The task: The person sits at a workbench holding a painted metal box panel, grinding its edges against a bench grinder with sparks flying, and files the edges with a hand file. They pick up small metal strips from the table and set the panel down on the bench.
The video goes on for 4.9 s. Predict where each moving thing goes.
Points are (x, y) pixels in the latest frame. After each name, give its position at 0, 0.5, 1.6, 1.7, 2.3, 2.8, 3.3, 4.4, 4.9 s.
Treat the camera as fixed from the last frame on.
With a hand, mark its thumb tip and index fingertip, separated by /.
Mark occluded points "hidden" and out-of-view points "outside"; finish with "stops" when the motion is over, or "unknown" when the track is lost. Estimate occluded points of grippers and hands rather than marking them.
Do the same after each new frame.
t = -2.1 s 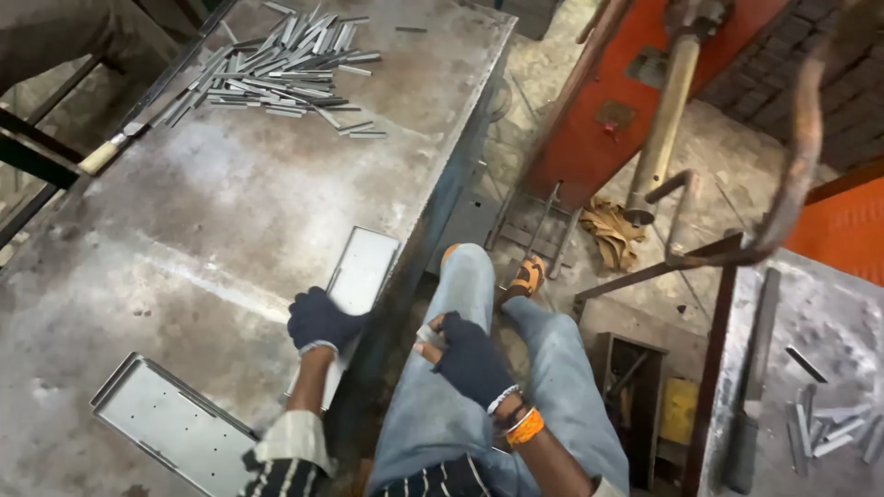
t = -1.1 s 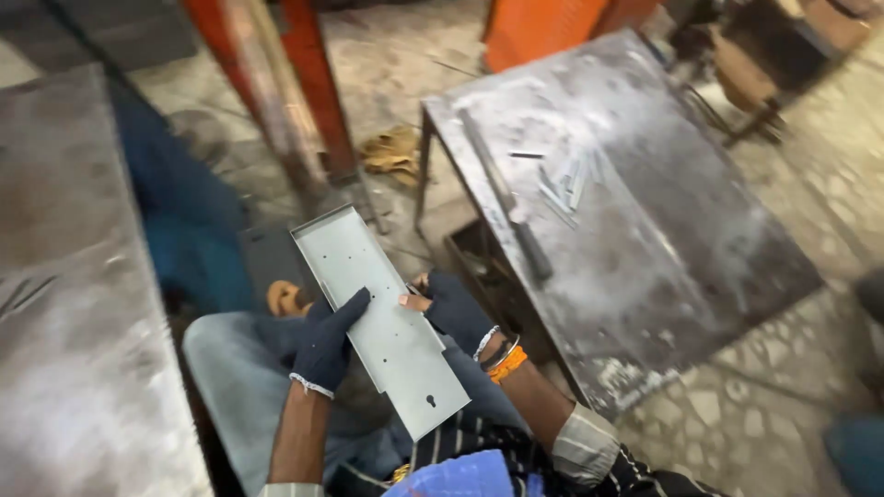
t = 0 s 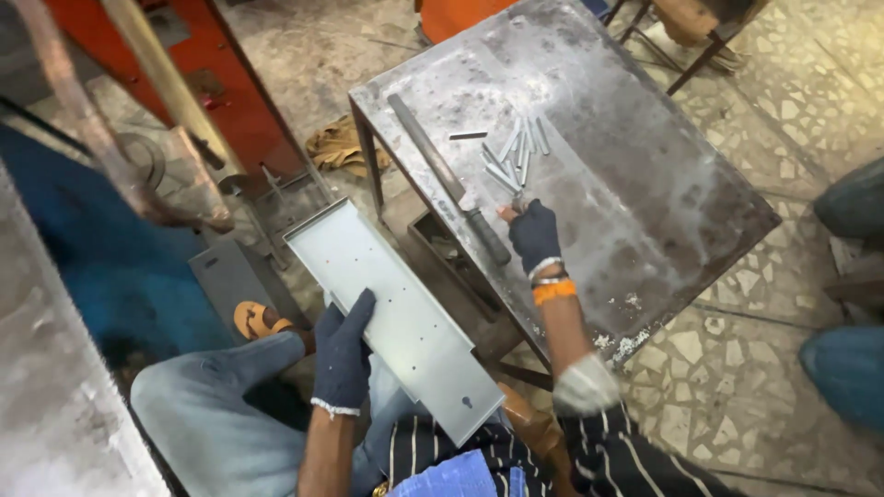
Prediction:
grey metal box panel: (394, 320) (371, 324) (353, 325) (347, 324) (278, 321) (193, 338) (184, 336) (136, 286) (134, 300)
thin metal strip: (519, 202) (370, 297) (399, 280) (395, 282) (347, 270) (256, 250) (252, 255) (233, 231) (235, 240)
left hand: (364, 297)/(368, 284) (360, 303)/(365, 288) (356, 306)/(355, 293) (357, 308)/(357, 292) (300, 300)/(296, 276) (210, 297)/(208, 270) (213, 298)/(206, 271) (179, 276)/(147, 225) (182, 287)/(152, 237)
right hand: (501, 209)/(510, 211) (397, 322)/(404, 307) (402, 301)/(410, 268) (399, 299)/(390, 266) (346, 283)/(328, 233) (255, 275)/(275, 266) (249, 283)/(269, 277) (249, 267)/(264, 260) (251, 283)/(263, 275)

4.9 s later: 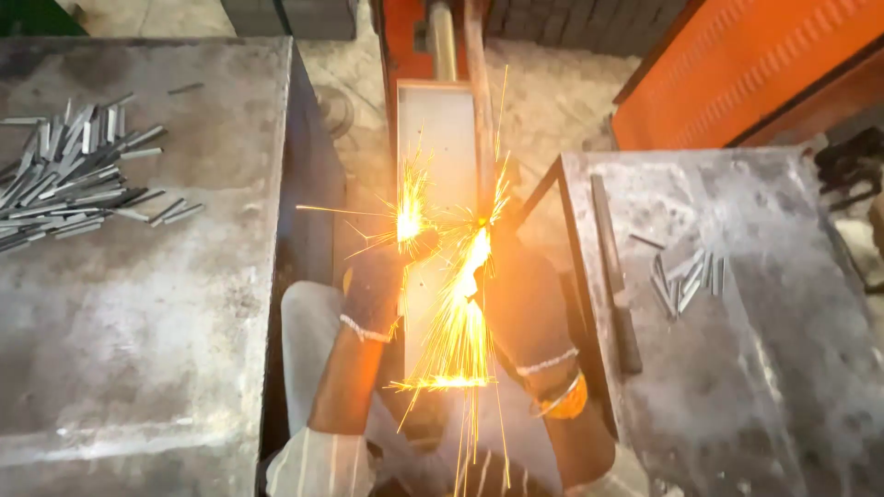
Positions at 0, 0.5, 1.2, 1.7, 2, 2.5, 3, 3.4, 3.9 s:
grey metal box panel: (441, 235) (447, 256) (371, 345) (379, 348) (307, 377) (180, 460) outside outside outside
small flat metal bar: hidden hidden hidden hidden (484, 319) (323, 364) outside (246, 472) (255, 425)
left hand: (436, 236)/(427, 186) (435, 253)/(431, 212) (365, 278)/(372, 258) (381, 286)/(372, 268) (314, 286)/(313, 275) (177, 407)/(181, 392) outside outside (206, 365)/(171, 356)
right hand: (485, 260)/(497, 260) (490, 284)/(499, 254) (444, 342)/(447, 302) (442, 327)/(459, 325) (485, 324)/(483, 339) (317, 376)/(336, 379) outside (249, 482)/(253, 483) (258, 434)/(258, 431)

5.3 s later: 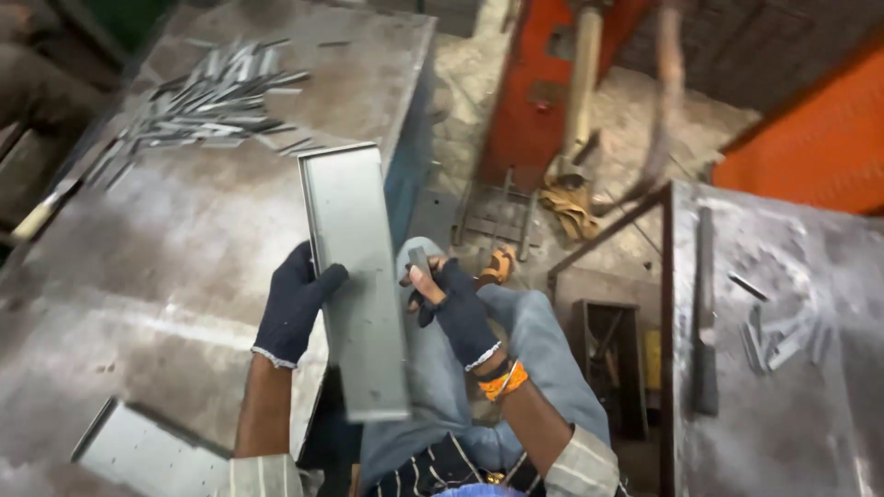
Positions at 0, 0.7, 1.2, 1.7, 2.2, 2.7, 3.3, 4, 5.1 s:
grey metal box panel: (356, 280) (641, 385) (631, 379) (628, 390) (645, 402) (647, 400) (652, 363) (665, 356) (689, 354)
small flat metal bar: (420, 265) (705, 362) hidden hidden hidden hidden hidden hidden hidden
thin metal strip: hidden hidden hidden hidden hidden (865, 343) (659, 356) (667, 355) (728, 343)
left hand: (345, 274)/(331, 249) (632, 343)/(630, 330) (617, 340)/(610, 326) (615, 351)/(607, 340) (633, 364)/(625, 351) (635, 354)/(626, 342) (631, 342)/(632, 340) (628, 345)/(628, 338) (660, 345)/(651, 319)
right hand: (417, 275)/(414, 278) (689, 363)/(680, 379) (755, 315)/(775, 291) (730, 349)/(746, 329) (796, 352)/(802, 364) (852, 339)/(857, 354) (655, 362)/(662, 360) (662, 370)/(672, 356) (717, 355)/(740, 321)

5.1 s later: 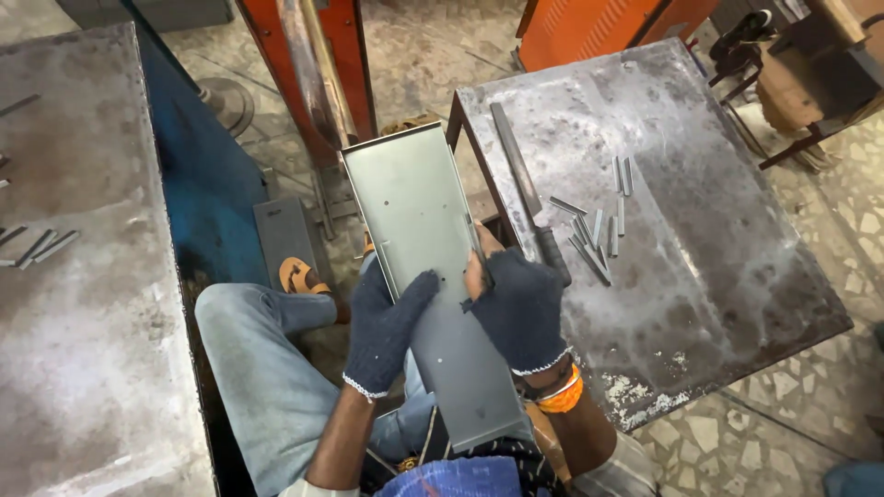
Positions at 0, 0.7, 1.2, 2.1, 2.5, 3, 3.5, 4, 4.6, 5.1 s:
grey metal box panel: (432, 283) (352, 276) (304, 269) (307, 260) (317, 259) (282, 204) (281, 213) (301, 244) (176, 376) outside
thin metal strip: (477, 248) (407, 233) (368, 212) (372, 207) (376, 198) (361, 182) (361, 186) (374, 207) hidden hidden
left hand: (430, 279)/(423, 255) (364, 269)/(355, 255) (325, 254)/(323, 238) (326, 240)/(321, 216) (329, 224)/(328, 203) (305, 201)/(285, 154) (302, 204)/(299, 167) (313, 232)/(307, 200) (215, 335)/(198, 325) outside
right hand: (474, 263)/(475, 224) (409, 259)/(403, 204) (372, 245)/(367, 210) (362, 228)/(378, 226) (379, 224)/(401, 226) (366, 222)/(378, 218) (367, 247)/(373, 228) (383, 264)/(392, 253) (251, 309)/(274, 306) outside

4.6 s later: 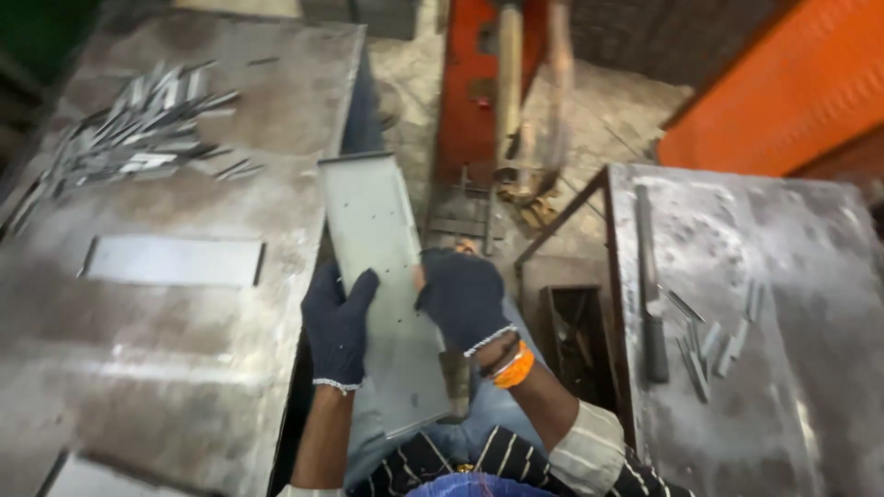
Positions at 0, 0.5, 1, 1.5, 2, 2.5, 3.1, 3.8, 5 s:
grey metal box panel: (385, 293) outside outside outside outside outside outside hidden hidden
grey metal box panel: (173, 261) (173, 261) (173, 261) (173, 261) (266, 268) (286, 309) (395, 285) (602, 352) (546, 313)
small flat metal bar: hidden (271, 422) (273, 410) (303, 326) (325, 302) (351, 291) (439, 256) hidden (562, 324)
left hand: (374, 276)/(359, 263) (158, 492)/(152, 490) (172, 439)/(132, 449) (280, 288)/(263, 275) (302, 288)/(263, 236) (317, 306)/(253, 300) (393, 269)/(393, 261) (588, 308)/(588, 299) (530, 307)/(538, 307)
right hand: (416, 267)/(431, 273) (284, 428)/(294, 416) (282, 415)/(293, 405) (309, 332)/(313, 329) (326, 302)/(333, 304) (353, 293)/(356, 294) (440, 267)/(448, 264) (682, 353)/(701, 358) (557, 329)/(566, 324)

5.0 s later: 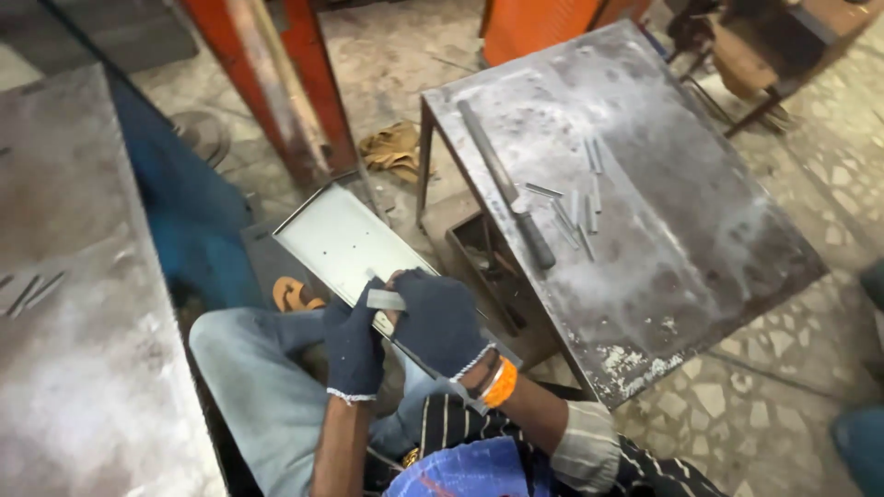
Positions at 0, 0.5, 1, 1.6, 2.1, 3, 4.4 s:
grey metal box panel: (380, 293) (321, 325) (279, 345) (273, 336) (275, 295) (265, 260) (237, 197)
thin metal strip: hidden (334, 304) (340, 281) (338, 273) (344, 229) (334, 197) (325, 173)
left hand: (370, 293)/(381, 288) (332, 309)/(341, 305) (307, 317)/(307, 304) (313, 315)/(306, 299) (298, 264)/(291, 240) (291, 230)/(289, 212) (277, 200)/(257, 161)
right hand: (384, 307)/(391, 296) (346, 311)/(350, 306) (342, 302)/(347, 265) (344, 296)/(331, 249) (340, 252)/(356, 244) (328, 221)/(346, 215) (332, 212)/(347, 202)

